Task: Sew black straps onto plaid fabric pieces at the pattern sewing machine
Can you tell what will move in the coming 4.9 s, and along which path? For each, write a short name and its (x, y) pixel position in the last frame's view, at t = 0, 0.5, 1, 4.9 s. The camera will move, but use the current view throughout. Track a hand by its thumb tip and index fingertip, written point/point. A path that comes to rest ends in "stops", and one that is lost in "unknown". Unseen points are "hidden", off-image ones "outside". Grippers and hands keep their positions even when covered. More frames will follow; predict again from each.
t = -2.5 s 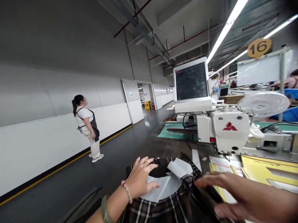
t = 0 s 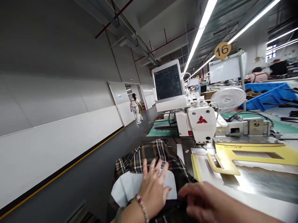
plaid fabric piece with white lining: (151, 183) (155, 182) (159, 188) (268, 192)
left hand: (170, 188)/(170, 164) (154, 194)/(145, 170) (112, 193)/(119, 185) (204, 154)/(199, 152)
right hand: (189, 209)/(177, 201) (182, 198)/(178, 201) (206, 195)/(209, 199) (240, 166)/(251, 167)

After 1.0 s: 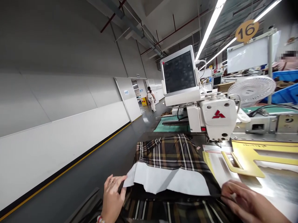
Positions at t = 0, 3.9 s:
plaid fabric piece with white lining: (168, 183) outside
left hand: (122, 183)/(128, 176) (218, 151)/(211, 148)
right hand: (221, 195)/(224, 198) (266, 167)/(280, 169)

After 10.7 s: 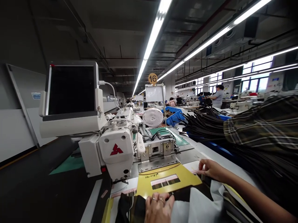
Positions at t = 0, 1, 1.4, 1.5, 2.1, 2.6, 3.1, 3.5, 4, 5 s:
plaid fabric piece with white lining: (191, 208) (187, 213) (187, 213) (187, 212) (185, 208) (186, 218) outside (179, 221) outside outside
right hand: (198, 173)/(201, 171) (202, 171)/(204, 169) (202, 171)/(203, 168) (202, 171)/(203, 168) (202, 171)/(202, 169) (196, 179)/(189, 174) (167, 221)/(161, 208) (171, 212)/(161, 200) outside/(156, 220) outside

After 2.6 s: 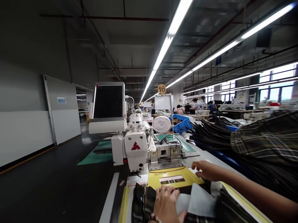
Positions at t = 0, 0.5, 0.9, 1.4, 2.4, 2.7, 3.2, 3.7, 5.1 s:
plaid fabric piece with white lining: (189, 203) (186, 208) (183, 205) (183, 207) (184, 207) (186, 207) stops
left hand: (187, 214)/(181, 194) (170, 196)/(171, 194) (166, 207)/(164, 197) (158, 214)/(162, 206) (160, 219)/(163, 207) (161, 217)/(164, 208) (160, 216)/(163, 208) (164, 218)/(166, 211) outside/(169, 212)
right hand: (199, 177)/(193, 173) (174, 203)/(169, 194) (176, 198)/(169, 190) (174, 205)/(164, 201) (175, 212)/(164, 216) (181, 218)/(165, 216) (178, 215)/(165, 213) (178, 217)/(168, 215) (179, 216)/(168, 214)

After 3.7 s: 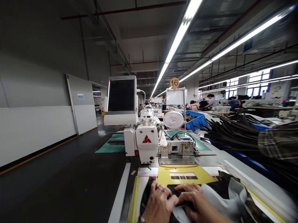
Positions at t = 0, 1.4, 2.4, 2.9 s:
plaid fabric piece with white lining: (198, 203) (198, 204) (199, 208) (200, 211)
left hand: (173, 208)/(176, 203) (173, 213)/(179, 205) (174, 213)/(181, 207) (172, 217)/(181, 206)
right hand: (188, 210)/(178, 207) (190, 209)/(177, 206) (190, 210)/(178, 207) (196, 205)/(195, 200)

